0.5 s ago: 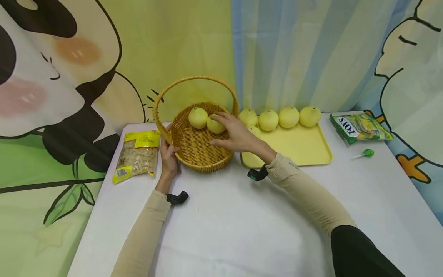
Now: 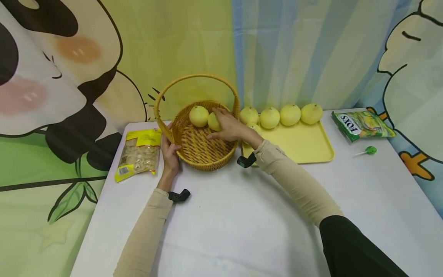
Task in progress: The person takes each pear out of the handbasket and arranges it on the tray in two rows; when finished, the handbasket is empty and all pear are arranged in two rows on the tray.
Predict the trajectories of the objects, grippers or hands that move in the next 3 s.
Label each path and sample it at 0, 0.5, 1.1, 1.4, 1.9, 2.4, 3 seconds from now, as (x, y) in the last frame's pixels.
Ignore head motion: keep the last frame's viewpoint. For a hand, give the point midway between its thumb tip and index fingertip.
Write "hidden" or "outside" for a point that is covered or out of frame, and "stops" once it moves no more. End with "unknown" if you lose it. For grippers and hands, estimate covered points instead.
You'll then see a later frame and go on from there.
pale yellow pear: (216, 122) (211, 131) (214, 134) (228, 129) (268, 122) (274, 130) (273, 133)
right hand: (208, 121) (207, 130) (208, 133) (222, 127) (263, 117) (270, 124) (271, 127)

